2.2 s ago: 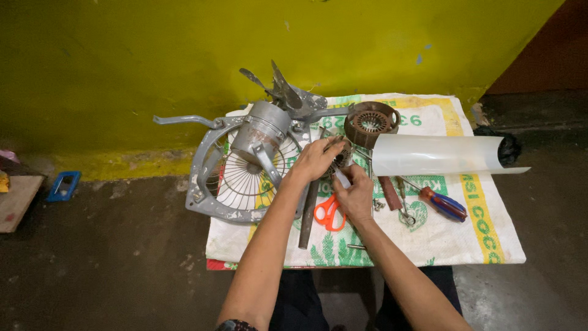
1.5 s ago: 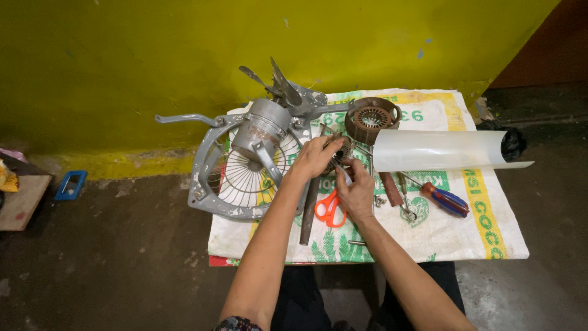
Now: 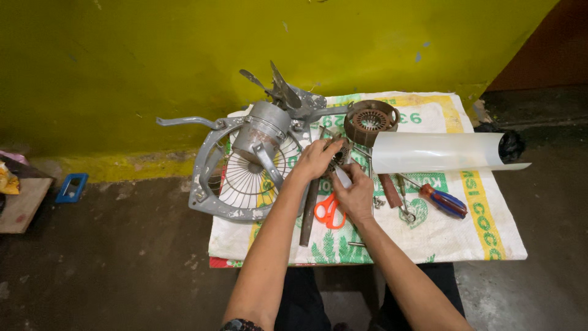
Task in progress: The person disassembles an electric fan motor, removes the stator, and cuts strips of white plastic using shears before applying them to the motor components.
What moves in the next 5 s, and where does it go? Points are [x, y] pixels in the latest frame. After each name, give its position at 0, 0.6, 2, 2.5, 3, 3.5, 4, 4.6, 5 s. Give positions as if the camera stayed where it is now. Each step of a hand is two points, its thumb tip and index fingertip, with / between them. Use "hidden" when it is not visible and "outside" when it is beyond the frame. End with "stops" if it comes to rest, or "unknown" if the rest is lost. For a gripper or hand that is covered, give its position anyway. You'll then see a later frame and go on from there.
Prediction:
left hand: [341, 142]/[332, 149] [342, 142]/[335, 148] [349, 141]/[337, 136] [334, 176]/[324, 160] [331, 170]/[323, 153] [327, 166]/[317, 150] [327, 166]/[310, 149] stops

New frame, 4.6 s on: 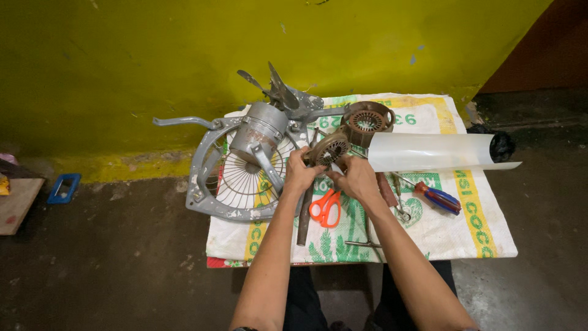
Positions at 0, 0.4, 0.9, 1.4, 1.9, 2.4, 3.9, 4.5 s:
left hand: [324, 169]/[311, 153] [325, 168]/[308, 150] [325, 169]/[316, 156] [325, 170]/[316, 156] [325, 170]/[317, 158] [325, 171]/[318, 157] [334, 158]/[330, 160] [328, 165]/[329, 166]
right hand: [329, 175]/[339, 164] [329, 176]/[341, 167] [330, 170]/[338, 166] [330, 170]/[338, 168] [332, 168]/[338, 167] [333, 168]/[339, 166] [341, 162]/[341, 160] [343, 166]/[339, 162]

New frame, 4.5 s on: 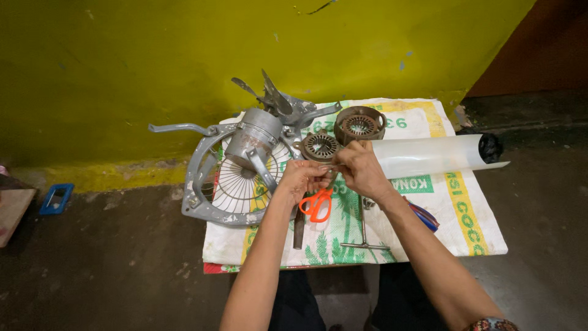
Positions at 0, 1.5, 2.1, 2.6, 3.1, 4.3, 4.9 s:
white plastic strip: [333, 166] [337, 152] [335, 152] [335, 150] [335, 149] [341, 154] [337, 156]
orange-handled scissors: [319, 200] [327, 205] [345, 199] [351, 216] [358, 214] [349, 199] [351, 202]
right hand: [340, 169]/[336, 165] [317, 210]/[338, 192] [344, 220]/[349, 199] [355, 227]/[357, 209] [359, 234]/[356, 202] [347, 208]/[342, 191] [349, 214]/[344, 194]

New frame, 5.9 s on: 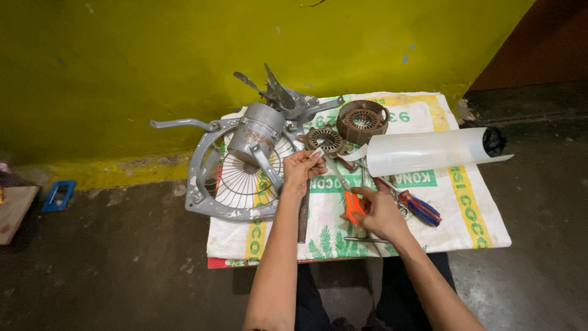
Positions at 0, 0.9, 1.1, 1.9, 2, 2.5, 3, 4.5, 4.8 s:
white plastic strip: [354, 154] [352, 155] [340, 157] [344, 159] [346, 160] stops
left hand: [318, 154]/[319, 155] [323, 159]/[321, 159] [322, 158]/[320, 159] [325, 167]/[319, 153] [325, 165]/[318, 152] [329, 164]/[327, 160] stops
right hand: [351, 215]/[353, 189] [342, 178]/[339, 163] [336, 185]/[332, 163] [336, 162]/[335, 164] stops

